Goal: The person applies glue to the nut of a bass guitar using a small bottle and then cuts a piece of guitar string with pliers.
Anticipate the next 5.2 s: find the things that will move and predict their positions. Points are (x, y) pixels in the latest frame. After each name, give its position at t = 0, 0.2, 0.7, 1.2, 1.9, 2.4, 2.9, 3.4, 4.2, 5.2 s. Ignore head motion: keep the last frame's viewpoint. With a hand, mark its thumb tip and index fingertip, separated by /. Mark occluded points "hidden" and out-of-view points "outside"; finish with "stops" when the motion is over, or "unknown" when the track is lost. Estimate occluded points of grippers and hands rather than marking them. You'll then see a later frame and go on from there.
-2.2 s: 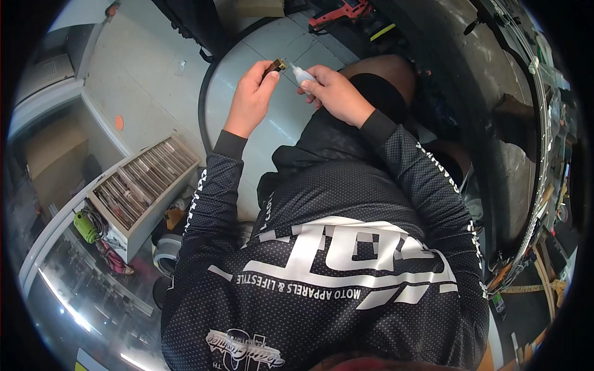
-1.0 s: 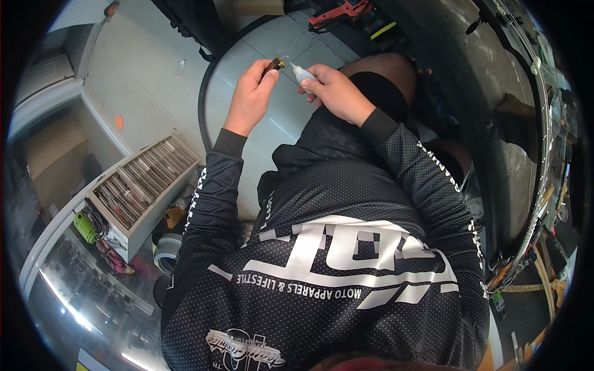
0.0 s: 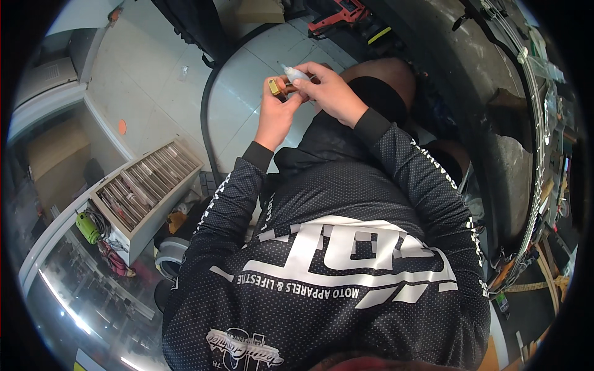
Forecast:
small white glue bottle with needle tip: (295, 75) (287, 75) (272, 62) (288, 45) (284, 47) (276, 58) (263, 82) (375, 93) (550, 229) (559, 165)
brown and gold lighter: (277, 88) (269, 89) (255, 63) (281, 34) (277, 36) (266, 53) (245, 93) (300, 91) (548, 126) (549, 120)
left hand: (302, 89)/(289, 85) (294, 86)/(281, 84) (273, 67)/(261, 67) (291, 43)/(279, 34) (287, 45)/(275, 36) (277, 59)/(267, 54) (264, 88)/(254, 92) (364, 107)/(336, 91) (552, 139)/(560, 131) (539, 106)/(546, 110)
right hand: (294, 81)/(292, 76) (290, 82)/(286, 76) (357, 106)/(354, 97) (363, 105)/(357, 97) (362, 103)/(357, 97) (361, 104)/(355, 98) (359, 101)/(353, 94) (375, 115)/(383, 93) (549, 239)/(550, 220) (563, 172)/(556, 156)

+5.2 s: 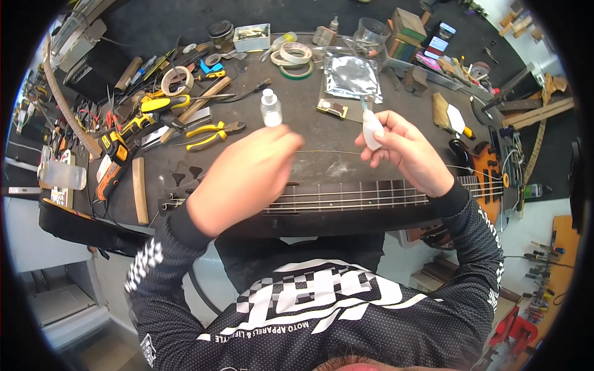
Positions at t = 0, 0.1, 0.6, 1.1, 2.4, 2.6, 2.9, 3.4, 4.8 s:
small white glue bottle with needle tip: (372, 128) (389, 125) (410, 122) (391, 122) (391, 124) (391, 124) (391, 125) (389, 121) (387, 119)
brown and gold lighter: (332, 109) (332, 109) (349, 96) (365, 97) (367, 93) (367, 93) (364, 96) (366, 92) (366, 87)
left hand: (283, 160)/(292, 146) (323, 136)/(330, 124) (347, 112)/(339, 97) (371, 111)/(365, 101) (374, 107)/(370, 99) (374, 107)/(370, 100) (372, 111)/(368, 104) (375, 107)/(370, 98) (376, 104)/(371, 96)
right hand: (379, 129)/(366, 126) (395, 126)/(382, 123) (417, 123)/(403, 120) (397, 122)/(384, 121) (396, 126)/(382, 125) (396, 125)/(382, 125) (396, 125)/(383, 123) (393, 122)/(381, 121) (391, 120)/(379, 117)

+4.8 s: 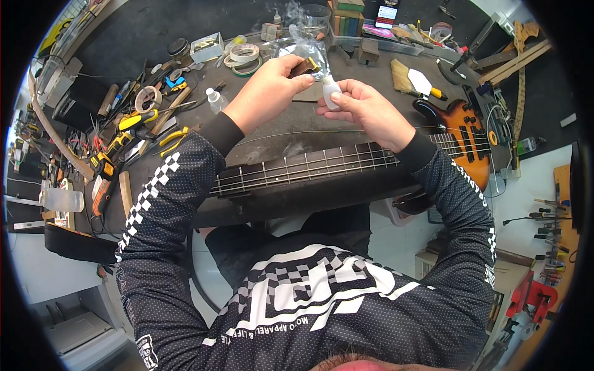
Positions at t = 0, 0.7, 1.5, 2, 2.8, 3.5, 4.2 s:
small white glue bottle with needle tip: (331, 92) (332, 91) (339, 87) (332, 93) (321, 91) (321, 90) (274, 119)
brown and gold lighter: (305, 67) (298, 71) (280, 110) (274, 110) stops
left hand: (313, 79)/(311, 73) (308, 82)/(302, 79) (278, 135)/(279, 106) (229, 172)/(227, 135) (177, 181)/(170, 154) (174, 185)/(168, 159) (169, 198)/(166, 190)
right hand: (333, 91)/(325, 93) (334, 90)/(326, 91) (342, 87)/(332, 85) (335, 97)/(325, 91) (324, 93)/(313, 86) (323, 92)/(313, 85) (276, 120)/(267, 114)

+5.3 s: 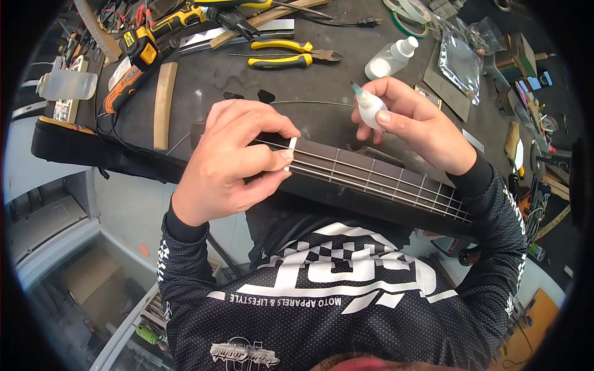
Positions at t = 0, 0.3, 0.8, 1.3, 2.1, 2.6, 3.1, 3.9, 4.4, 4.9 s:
small white glue bottle with needle tip: (370, 109) (367, 109) (364, 115) (364, 121) (359, 123) (357, 124) (355, 122) stops
left hand: (276, 168)/(280, 161) (280, 173)/(278, 163) (280, 174)/(277, 168) (287, 173)/(278, 164) (274, 175)/(278, 162) stops
right hand: (379, 115)/(356, 102) (376, 111)/(354, 102) (371, 119)/(353, 106) (372, 128)/(354, 109) unknown

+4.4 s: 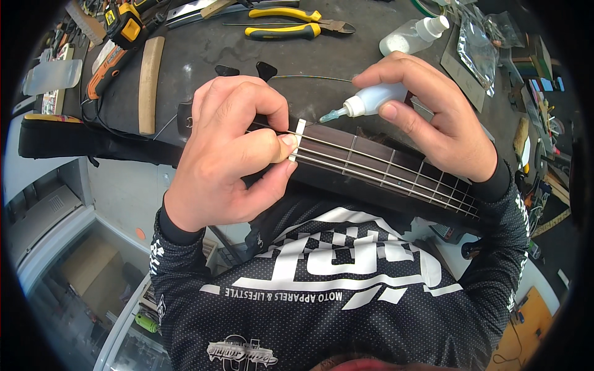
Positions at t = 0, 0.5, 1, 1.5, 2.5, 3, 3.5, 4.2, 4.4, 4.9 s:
small white glue bottle with needle tip: (371, 100) (372, 100) (372, 101) (382, 94) hidden hidden (375, 97) (376, 88) stops

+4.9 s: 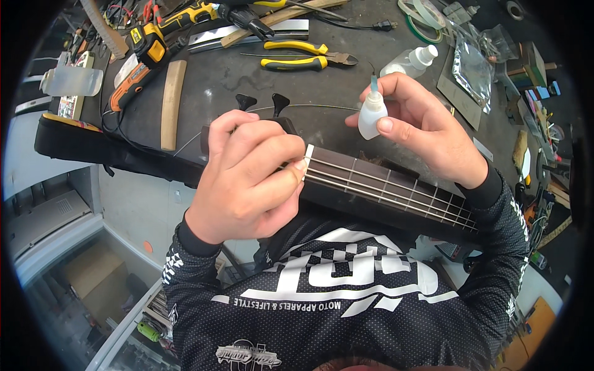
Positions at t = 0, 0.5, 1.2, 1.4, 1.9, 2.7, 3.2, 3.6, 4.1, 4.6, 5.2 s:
small white glue bottle with needle tip: (372, 114) (345, 126) (222, 192) (227, 187) (228, 196) (236, 242) (249, 234) (257, 225) (252, 233) (289, 229) (283, 230)
left hand: (286, 186)/(294, 174) (289, 176)/(288, 152) (222, 207)/(208, 166) (227, 203)/(214, 164) (228, 211)/(210, 172) (233, 258)/(238, 212) (268, 229)/(227, 221) (268, 221)/(247, 222) (236, 245)/(261, 205) (289, 243)/(276, 207) (281, 234)/(264, 210)
right hand: (380, 122)/(362, 99) (356, 144)/(342, 98) (341, 175)/(347, 168) (334, 173)/(342, 169) (328, 165)/(318, 158) (339, 175)/(317, 160) (350, 183)/(331, 175) (359, 192)/(340, 183) (359, 184)/(340, 172) (360, 187)/(340, 175) (334, 177)/(319, 166)

